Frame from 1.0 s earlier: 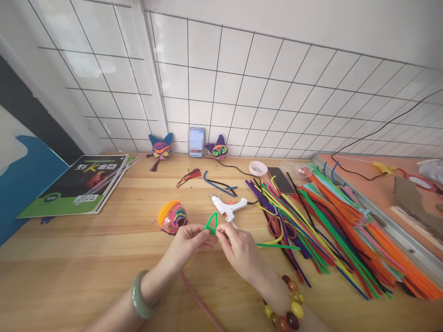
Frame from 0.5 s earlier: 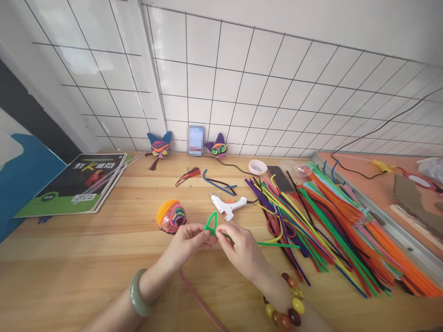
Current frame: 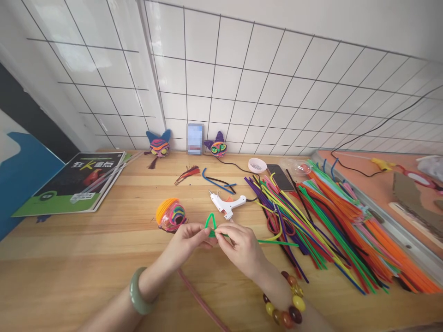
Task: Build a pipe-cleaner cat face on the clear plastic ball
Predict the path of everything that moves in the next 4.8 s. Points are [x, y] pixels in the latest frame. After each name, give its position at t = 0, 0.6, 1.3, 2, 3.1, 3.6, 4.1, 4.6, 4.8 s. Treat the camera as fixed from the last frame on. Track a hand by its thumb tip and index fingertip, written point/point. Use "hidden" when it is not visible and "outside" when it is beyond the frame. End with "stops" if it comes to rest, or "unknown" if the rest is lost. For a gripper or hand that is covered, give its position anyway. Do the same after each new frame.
green pipe-cleaner triangle: [210, 225] [210, 226] [211, 229] [213, 235] [206, 224] [215, 239] stops
long green pipe cleaner: [260, 242] [261, 242] [263, 245] [266, 250] [247, 272] stops
left hand: [213, 230]/[217, 237] [212, 228]/[213, 239] [215, 230]/[216, 242] [214, 235]/[216, 247] [209, 226]/[208, 234] [218, 246]/[217, 253] [213, 244]/[213, 247] [214, 251]/[216, 248] [215, 251]/[217, 247]
right hand: [220, 233]/[213, 235] [221, 232]/[215, 234] [220, 233]/[218, 243] [218, 236]/[221, 249] [222, 254]/[223, 257] [218, 240]/[218, 249] [218, 241]/[216, 246] stops

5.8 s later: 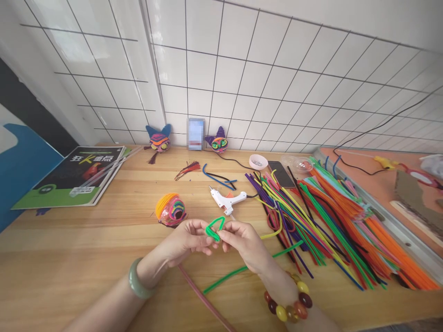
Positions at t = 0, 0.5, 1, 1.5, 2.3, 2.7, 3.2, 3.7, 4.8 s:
green pipe-cleaner triangle: [215, 229] [210, 219] [208, 215] [208, 214] [206, 210] [206, 208] [192, 202] [186, 201] [218, 229]
white hot glue gun: [226, 200] [226, 200] [226, 200] [225, 206] [279, 189] [272, 197] [230, 225] [228, 226] [238, 212]
left hand: [215, 242]/[214, 235] [213, 231]/[210, 222] [211, 226]/[208, 218] [211, 225]/[207, 214] [205, 220]/[204, 202] [204, 217]/[204, 213] [195, 208]/[193, 202] [193, 206]/[192, 205] [220, 231]/[218, 237]
right hand: [218, 232]/[218, 238] [234, 214]/[231, 214] [245, 211]/[237, 201] [241, 212]/[231, 200] [262, 195]/[270, 188] [258, 203]/[253, 204] [229, 235]/[224, 232] [226, 238]/[222, 235] [221, 225]/[227, 218]

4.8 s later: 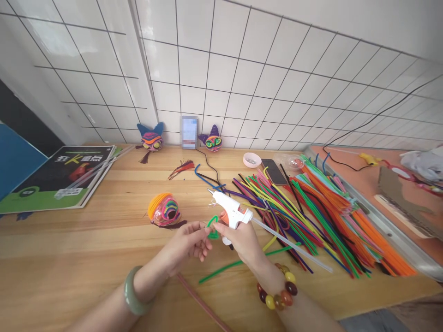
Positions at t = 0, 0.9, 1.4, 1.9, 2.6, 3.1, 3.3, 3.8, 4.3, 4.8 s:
green pipe-cleaner triangle: [213, 228] [183, 201] [188, 203] [194, 207] [190, 205] [192, 206] [194, 208] [214, 227] [215, 230] [187, 201]
white hot glue gun: [231, 209] [224, 231] [233, 221] [225, 213] [231, 219] [228, 224] [237, 218] [231, 210] [230, 213] [232, 221]
left hand: [214, 229]/[212, 236] [187, 206]/[183, 212] [192, 210]/[190, 212] [198, 215]/[197, 216] [195, 213]/[194, 213] [196, 214]/[196, 214] [197, 215]/[197, 216] [217, 234]/[212, 238] [216, 234]/[210, 237] [191, 208]/[186, 211]
right hand: [215, 223]/[222, 217] [218, 236]/[217, 237] [225, 225]/[226, 228] [228, 216]/[222, 206] [226, 224]/[223, 220] [223, 230]/[221, 228] [228, 224]/[225, 222] [221, 219]/[222, 218] [221, 220]/[222, 219] [225, 227]/[223, 226]

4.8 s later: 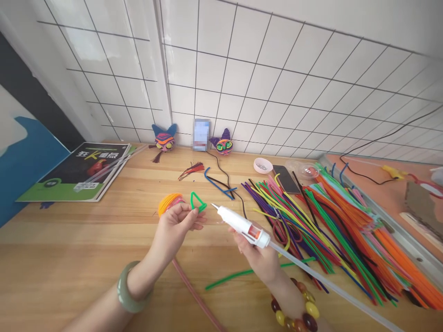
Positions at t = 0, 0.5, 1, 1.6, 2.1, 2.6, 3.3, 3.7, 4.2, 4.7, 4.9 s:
white hot glue gun: [243, 227] [234, 233] [233, 233] [232, 232] [233, 231] [233, 232] [234, 231] [233, 231] [235, 231] stops
right hand: [235, 233]/[233, 231] [228, 239]/[231, 241] [227, 239]/[232, 242] [227, 237]/[231, 241] [227, 237]/[233, 242] [227, 238]/[234, 245] [228, 238]/[235, 244] [229, 237]/[235, 243] stops

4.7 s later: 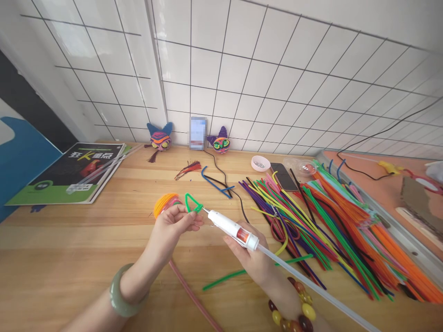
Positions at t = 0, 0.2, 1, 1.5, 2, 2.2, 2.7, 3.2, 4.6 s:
white hot glue gun: [233, 230] [234, 229] [234, 229] [235, 228] [236, 227] [236, 228] [236, 227] [238, 226] [224, 215]
right hand: [228, 234]/[234, 242] [228, 234]/[234, 241] [228, 234]/[233, 241] [229, 235]/[232, 238] [229, 234]/[234, 238] [230, 234]/[234, 240] [230, 235]/[232, 237] [232, 234]/[238, 241] [233, 212]/[222, 204]

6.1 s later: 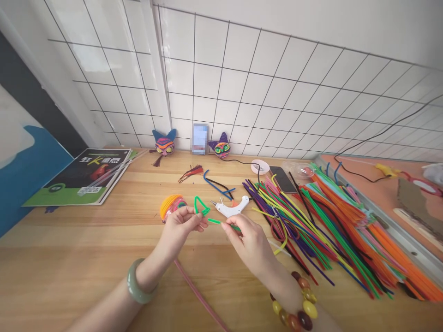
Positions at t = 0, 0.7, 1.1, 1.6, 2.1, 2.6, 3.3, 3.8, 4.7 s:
green pipe-cleaner triangle: [201, 207] [203, 209] [204, 210] [207, 213] [211, 216] [212, 219] [213, 221] stops
long green pipe cleaner: [239, 230] [246, 220] [237, 228] [238, 225] [238, 225] [238, 226] [238, 228] stops
left hand: [206, 214]/[202, 215] [207, 215]/[203, 218] [208, 216]/[205, 219] [211, 219]/[206, 222] [214, 224]/[211, 225] [215, 225]/[212, 228] [216, 227]/[213, 230] stops
right hand: [226, 226]/[226, 228] [233, 216]/[231, 216] [224, 224]/[222, 227] [225, 224]/[221, 227] [226, 225]/[222, 225] [226, 226]/[223, 228] [225, 228]/[222, 230] [226, 230]/[222, 233] [227, 231]/[223, 234]

